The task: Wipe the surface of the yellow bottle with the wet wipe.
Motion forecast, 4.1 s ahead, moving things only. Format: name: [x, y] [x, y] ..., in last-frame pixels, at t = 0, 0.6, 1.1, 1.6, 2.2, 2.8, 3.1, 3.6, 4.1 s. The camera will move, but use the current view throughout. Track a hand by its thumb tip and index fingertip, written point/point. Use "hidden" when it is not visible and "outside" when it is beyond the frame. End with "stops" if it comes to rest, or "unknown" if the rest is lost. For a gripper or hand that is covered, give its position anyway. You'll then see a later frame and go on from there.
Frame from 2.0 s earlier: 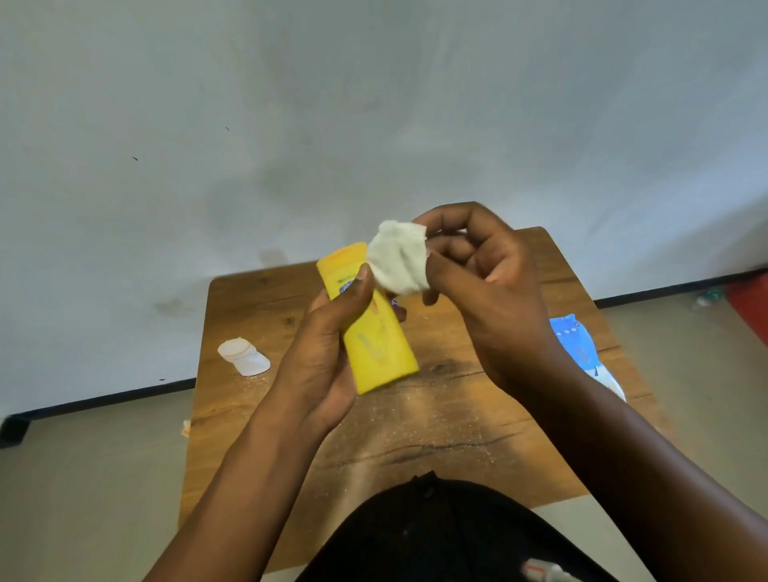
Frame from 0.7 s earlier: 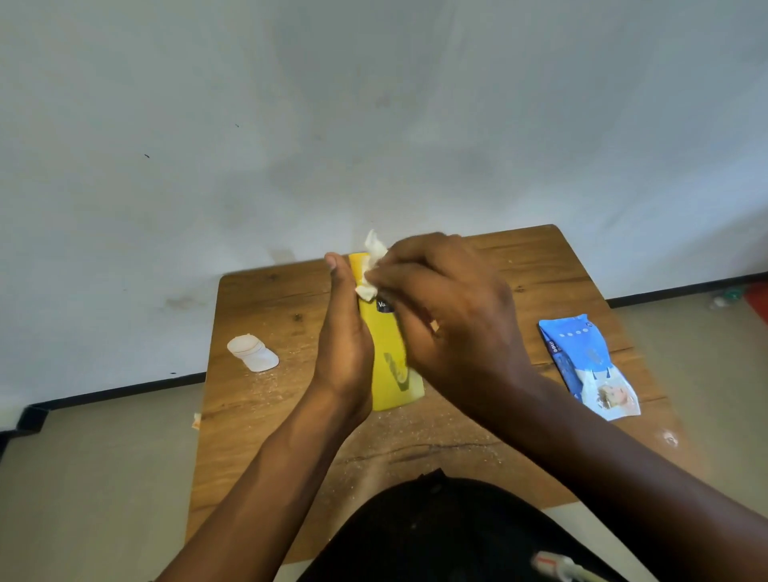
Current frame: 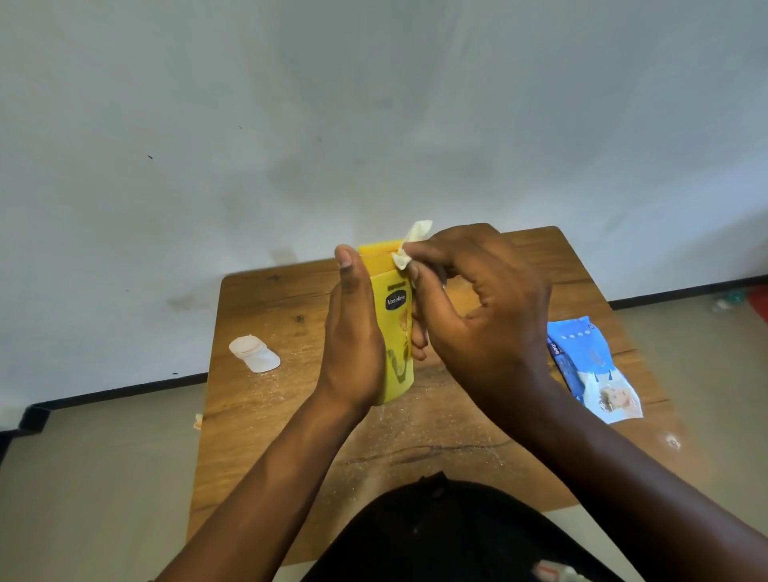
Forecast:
yellow lotion bottle: [392, 322] [380, 306] [367, 291] [344, 272] [295, 286] [302, 332] [298, 344] [299, 336] [297, 336]
white wet wipe: [410, 245] [380, 246] [378, 273] [371, 323] [448, 341] [440, 354] [422, 360] [412, 370] [397, 367]
left hand: [349, 251]/[429, 264] [328, 228]/[410, 253] [309, 220]/[403, 241] [287, 219]/[376, 224] [239, 225]/[304, 236] [310, 325]/[299, 312] [297, 341]/[290, 330] [299, 331]/[291, 321] [297, 338]/[287, 317]
right hand: [428, 262]/[424, 247] [399, 274]/[387, 263] [395, 289]/[389, 272] [388, 341]/[375, 329] [456, 342]/[452, 329] [465, 339]/[440, 342] [441, 366]/[431, 348] [430, 373]/[421, 358] [413, 371]/[405, 357]

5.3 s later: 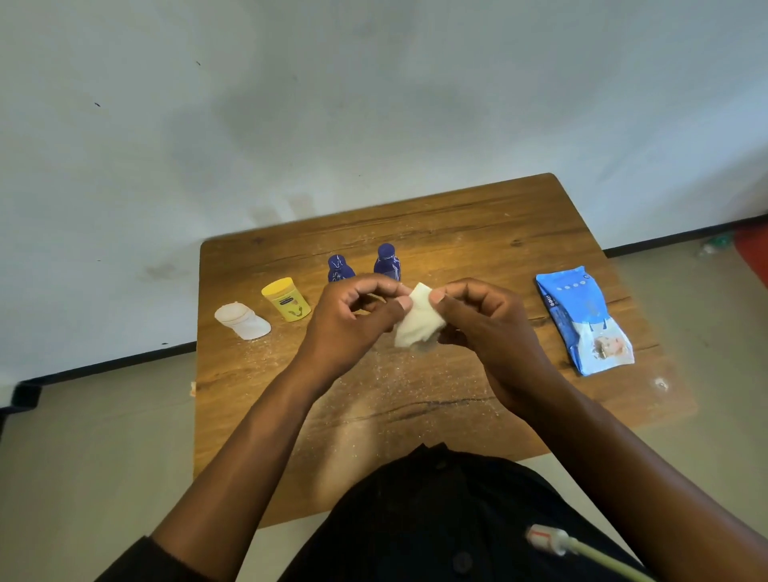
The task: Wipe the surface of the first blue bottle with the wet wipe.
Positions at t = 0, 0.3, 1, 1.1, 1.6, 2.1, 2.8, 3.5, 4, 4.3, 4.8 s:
white wet wipe: [418, 317] [418, 310] [415, 303] [409, 297] [425, 300] [424, 303] [422, 287] [380, 299] [377, 267] [361, 292] [387, 299]
blue plastic bottle: [340, 270] [340, 270] [340, 270] [340, 270] [340, 270] [347, 277] [359, 303] [366, 274] [380, 282] [367, 255] [359, 269]
left hand: [403, 301]/[406, 296] [405, 293]/[409, 288] [392, 265]/[399, 268] [384, 256]/[391, 259] [363, 279]/[363, 270] [349, 274]/[336, 254] [325, 267]/[331, 270] [342, 241]/[348, 249] [351, 228]/[362, 239] [346, 215]/[358, 231] [317, 204]/[335, 224]
right hand: [439, 297]/[430, 302] [445, 298]/[436, 305] [428, 307]/[417, 295] [427, 308]/[419, 310] [444, 285]/[435, 285] [435, 298]/[449, 275] [421, 282]/[425, 262] [400, 314]/[394, 299] [399, 277]/[387, 254] [390, 303]/[370, 289] [416, 307]/[400, 290]

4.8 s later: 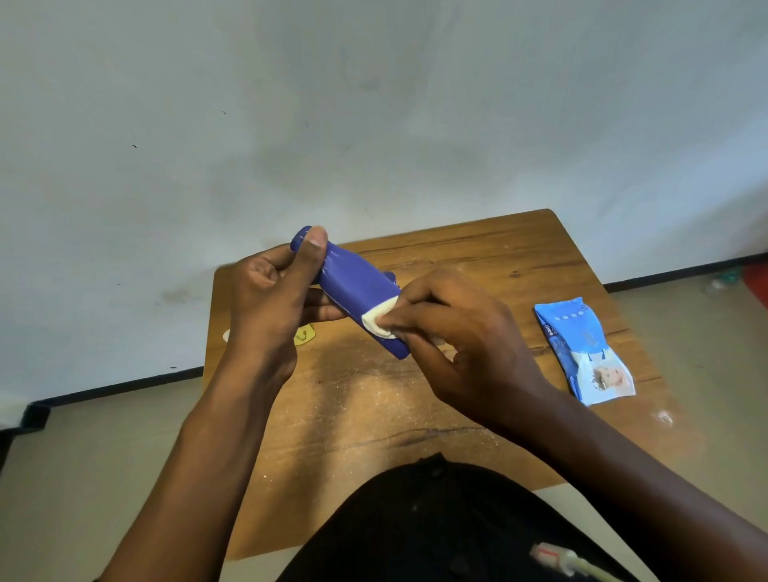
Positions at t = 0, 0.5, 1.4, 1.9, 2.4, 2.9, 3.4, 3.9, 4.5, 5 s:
white wet wipe: [379, 318] [384, 321] [385, 287] [380, 307] [371, 315] [374, 277] [400, 323] [366, 300] [390, 277] [413, 284]
blue plastic bottle: [355, 290] [339, 280] [392, 314] [375, 298] [373, 281] [380, 318] [366, 283] [349, 274] [341, 268] [357, 275]
left hand: [318, 232]/[335, 250] [293, 216]/[312, 240] [354, 239]/[371, 255] [341, 241]/[363, 257] [353, 239]/[358, 258] [376, 249]/[370, 275] [326, 232]/[331, 246] [322, 231]/[330, 249] [307, 228]/[314, 250] [306, 238]/[357, 240]
right hand: [406, 326]/[391, 310] [410, 332]/[392, 318] [403, 292]/[389, 279] [402, 314]/[389, 302] [401, 329]/[381, 319] [389, 308]/[372, 288] [429, 335]/[405, 325] [400, 318]/[374, 306] [401, 324]/[390, 287] [410, 299]/[412, 268]

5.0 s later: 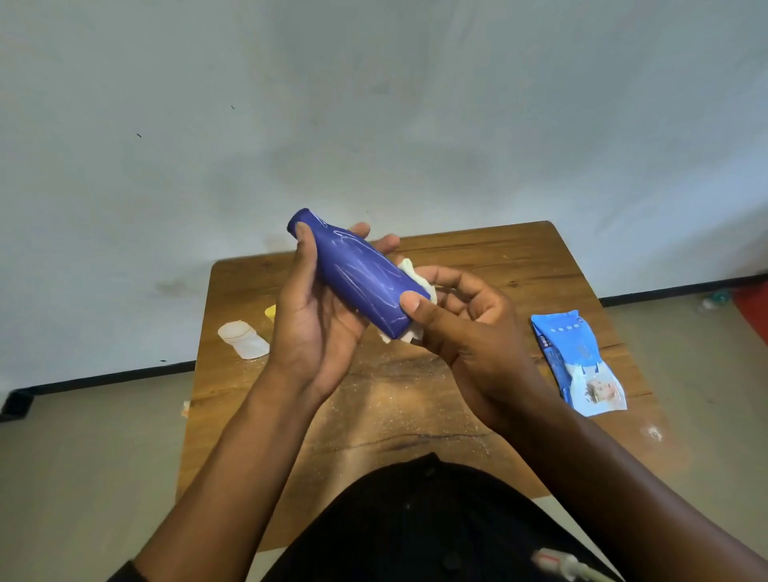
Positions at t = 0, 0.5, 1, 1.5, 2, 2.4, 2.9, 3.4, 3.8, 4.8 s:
white wet wipe: [416, 288] [433, 291] [373, 298] [381, 285] [394, 284] [393, 284] [393, 307] [420, 287] [386, 296] [362, 266]
blue plastic bottle: [360, 276] [339, 289] [350, 290] [353, 289] [353, 286] [349, 281] [363, 284] [347, 285] [337, 270] [375, 293]
left hand: [312, 236]/[361, 242] [300, 249]/[345, 249] [312, 255]/[361, 249] [314, 254]/[369, 249] [313, 250]/[367, 250] [310, 240]/[354, 237] [315, 240]/[366, 243] [314, 234]/[353, 248] [304, 243]/[352, 241] [348, 244]/[393, 249]
right hand: [414, 303]/[416, 273] [455, 275]/[450, 255] [391, 306]/[386, 292] [398, 299]/[393, 287] [409, 294]/[407, 279] [407, 304]/[403, 284] [397, 331]/[384, 329] [441, 288]/[431, 275] [403, 337]/[382, 315] [382, 266]/[373, 257]

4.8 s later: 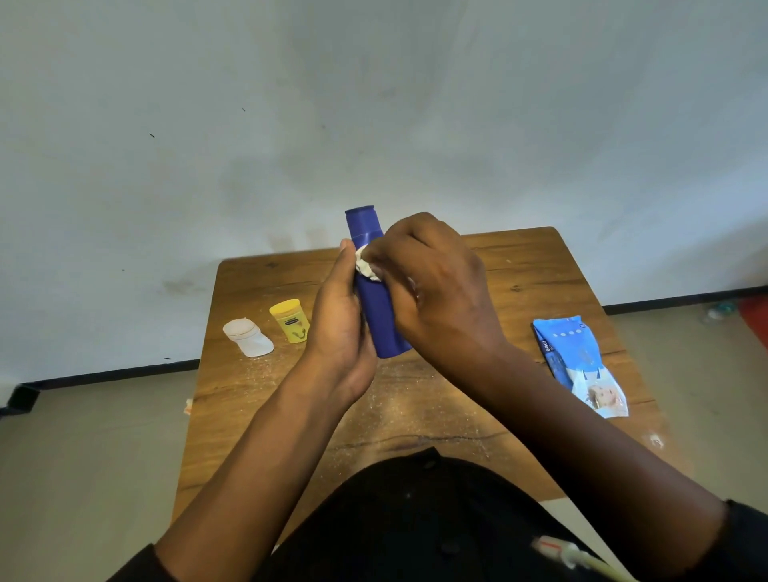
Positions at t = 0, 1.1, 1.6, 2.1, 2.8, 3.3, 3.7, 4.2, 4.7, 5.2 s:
white wet wipe: [366, 264] [378, 258] [381, 319] [368, 288] [372, 284] [434, 274] [387, 247] [386, 271] [393, 266] [449, 234]
blue plastic bottle: [378, 290] [381, 292] [362, 277] [347, 272] [364, 273] [359, 277] [391, 291] [388, 307] [390, 304] [407, 277]
left hand: [353, 242]/[397, 248] [359, 228]/[402, 246] [325, 219]/[388, 245] [309, 218]/[377, 229] [336, 217]/[387, 234] [316, 214]/[375, 233] [356, 223]/[419, 246] [365, 235]/[419, 257] [365, 229]/[426, 255] [451, 281]/[436, 269]
right hand: [386, 265]/[377, 255] [396, 267]/[394, 256] [402, 328]/[396, 314] [396, 297]/[389, 282] [399, 294]/[387, 279] [461, 287]/[449, 275] [417, 257]/[403, 245] [397, 287]/[387, 286] [404, 280]/[399, 277] [471, 232]/[461, 212]

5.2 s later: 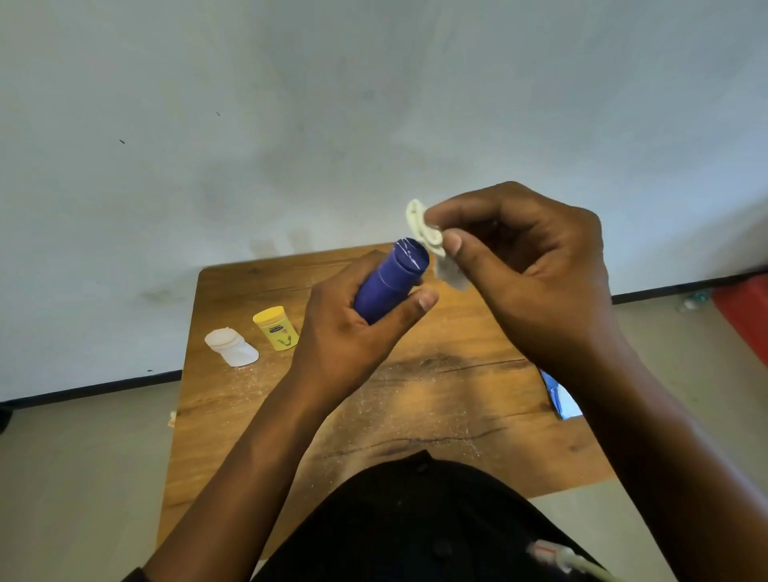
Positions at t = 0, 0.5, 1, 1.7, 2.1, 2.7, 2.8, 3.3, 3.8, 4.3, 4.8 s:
white wet wipe: [430, 239] [419, 265] [405, 258] [412, 246] [410, 248] [404, 244] [411, 250] [398, 281] [389, 293] [383, 308] [419, 305]
blue plastic bottle: [389, 283] [395, 298] [389, 293] [389, 287] [385, 287] [386, 287] [383, 287] [393, 306] [390, 311] [377, 311] [363, 354]
left hand: [434, 286]/[418, 274] [445, 303]/[425, 261] [431, 303]/[414, 283] [446, 291]/[419, 272] [439, 293]/[414, 272] [436, 286]/[413, 274] [430, 289]/[410, 271] [428, 309]/[405, 283] [412, 311]/[402, 308] [411, 308]/[405, 308] [411, 320]/[414, 324]
right hand: [451, 237]/[441, 217] [433, 269]/[414, 245] [425, 259]/[401, 236] [432, 254]/[422, 241] [430, 260]/[420, 247] [424, 256]/[417, 240] [428, 260]/[421, 249] [422, 279]/[405, 268] [411, 292]/[400, 288] [403, 314]/[396, 311] [423, 304]/[410, 301]

